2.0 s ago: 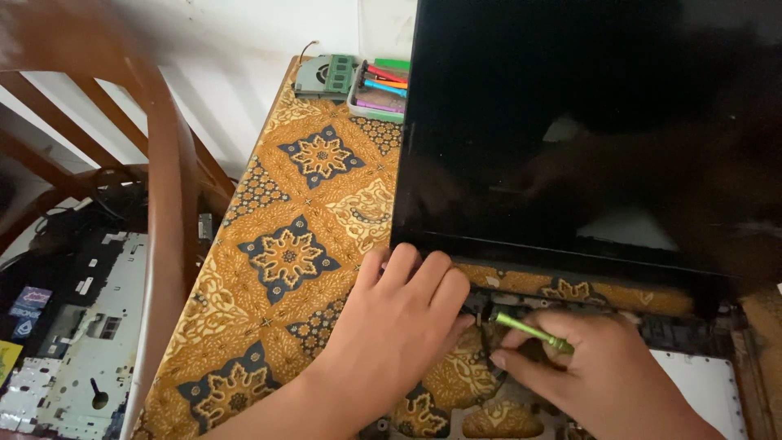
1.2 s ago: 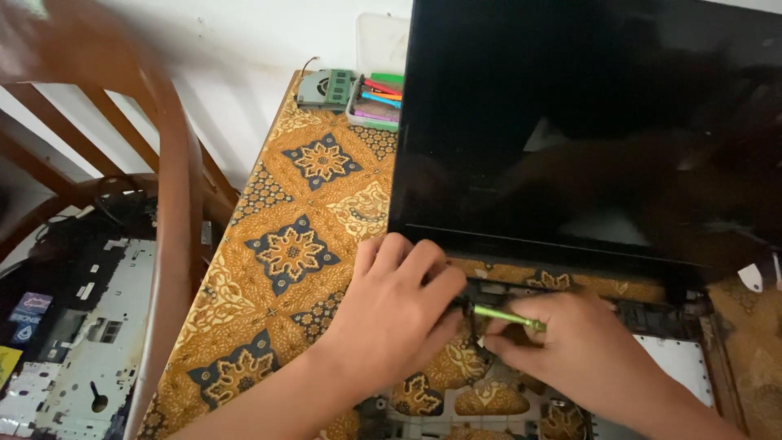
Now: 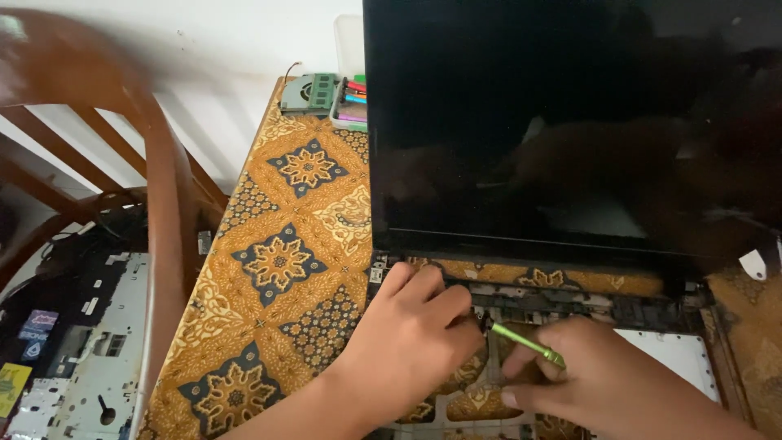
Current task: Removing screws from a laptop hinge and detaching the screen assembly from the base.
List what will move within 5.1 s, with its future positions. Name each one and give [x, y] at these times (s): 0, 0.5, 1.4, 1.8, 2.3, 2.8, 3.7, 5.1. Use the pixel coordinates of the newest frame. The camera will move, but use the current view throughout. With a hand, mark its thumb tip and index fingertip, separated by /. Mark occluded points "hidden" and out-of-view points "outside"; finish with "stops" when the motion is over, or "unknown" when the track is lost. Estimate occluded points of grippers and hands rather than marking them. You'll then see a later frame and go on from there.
green precision screwdriver: [528, 343] [531, 349] [520, 368] [519, 366] [520, 347] [503, 326] [477, 353] [472, 367]
left hand: [456, 319]/[447, 347] [464, 300]/[455, 323] [454, 297]/[447, 310] [468, 315]/[448, 301] [396, 318]/[389, 289] [392, 323]/[422, 294] [398, 316]/[396, 293] [377, 309]/[396, 289]
right hand: [503, 396]/[509, 397] [502, 393]/[506, 399] [510, 400]/[556, 409] [512, 398]/[543, 406] [501, 379]/[518, 366] [502, 342]/[482, 309] [503, 357]/[453, 297] [503, 363]/[453, 302]

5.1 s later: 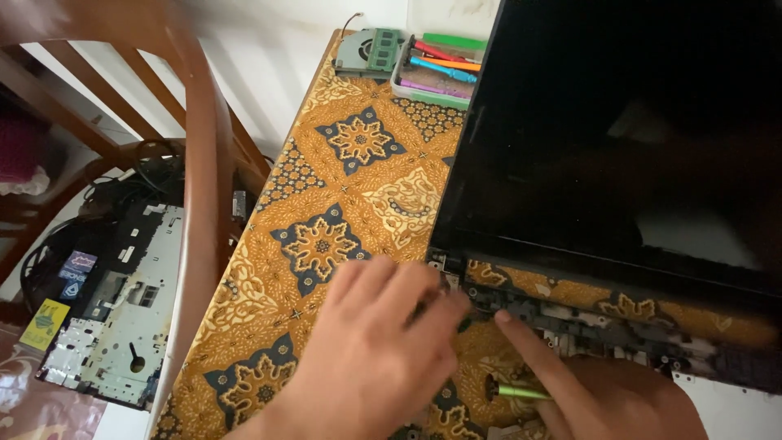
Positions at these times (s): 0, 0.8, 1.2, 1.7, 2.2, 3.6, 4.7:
green precision screwdriver: [523, 392] [525, 398] [529, 403] [525, 416] [513, 361] [527, 312] [525, 310]
left hand: [432, 324]/[458, 304] [437, 307]/[447, 302] [437, 292]/[430, 307] [433, 299]/[424, 305] [418, 299]/[409, 313] [415, 334]/[419, 319] [401, 304]/[417, 279]
right hand: [558, 392]/[510, 316] [525, 402]/[506, 322] [548, 405]/[506, 323] [544, 397]/[513, 336] [528, 358]/[482, 300] [491, 313]/[504, 295] [478, 296]/[487, 282]

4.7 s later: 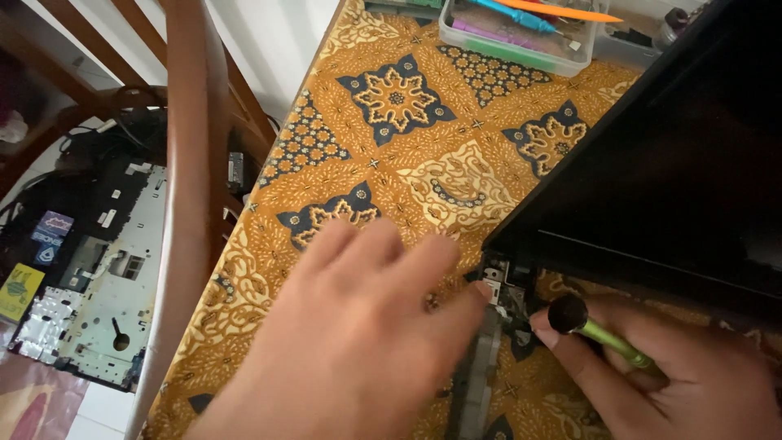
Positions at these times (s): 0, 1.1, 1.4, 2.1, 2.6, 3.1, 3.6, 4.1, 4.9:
green precision screwdriver: [611, 341] [563, 393] [549, 399] [552, 390] [552, 404] [550, 407] [543, 395] [560, 380] [595, 370]
left hand: [449, 323]/[473, 292] [465, 322]/[487, 291] [486, 337]/[497, 322] [493, 345]/[493, 339] [480, 335]/[488, 335] [498, 331]/[493, 337] [477, 359]/[471, 307] [437, 309]/[467, 306] [433, 324]/[413, 349]
right hand: [542, 313]/[555, 297] [544, 359]/[529, 345] [560, 374]/[532, 324] [566, 380]/[531, 371] [553, 386]/[548, 410] [540, 373]/[520, 352] [548, 396]/[529, 331] [564, 400]/[530, 295] [599, 397]/[554, 302]

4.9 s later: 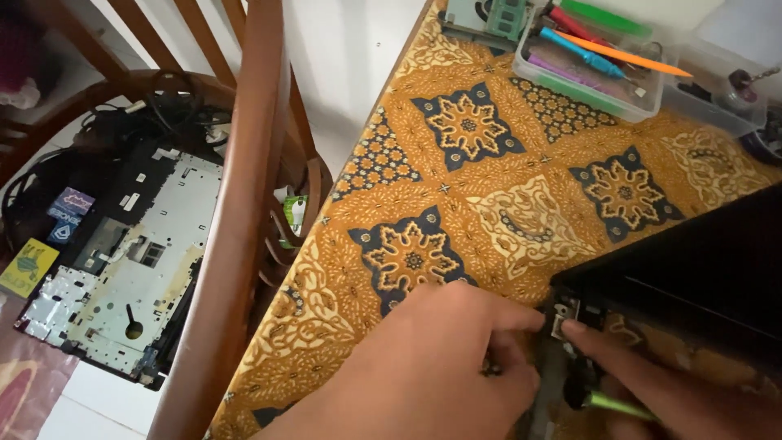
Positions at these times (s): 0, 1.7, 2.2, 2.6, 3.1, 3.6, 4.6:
green precision screwdriver: [617, 406] hidden hidden outside outside outside outside
left hand: [505, 359]/[489, 384] [570, 335]/[597, 318] [609, 406]/[671, 385] [654, 399]/[676, 382] [628, 358]/[608, 370] [557, 357]/[580, 379] [562, 360]/[586, 401]

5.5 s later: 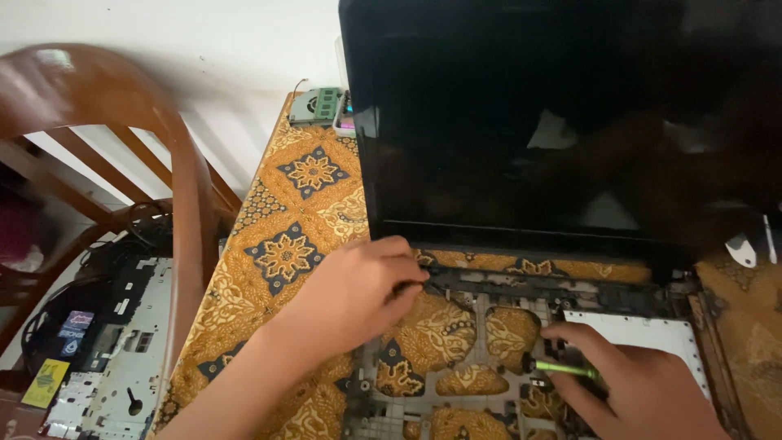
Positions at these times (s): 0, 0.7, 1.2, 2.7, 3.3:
green precision screwdriver: [567, 369] [649, 324] [740, 280] [763, 257] outside
disassembled black laptop with screen: [532, 235] [532, 235] [532, 235] [526, 249] [540, 244]
left hand: [415, 286]/[423, 281] [449, 340]/[455, 314] [446, 332]/[450, 298] [412, 260]/[390, 218] [417, 246]/[398, 197]
right hand: [555, 379]/[546, 330] [620, 327]/[618, 303] [717, 281]/[728, 323] [692, 302]/[753, 315] [705, 305]/[771, 315]

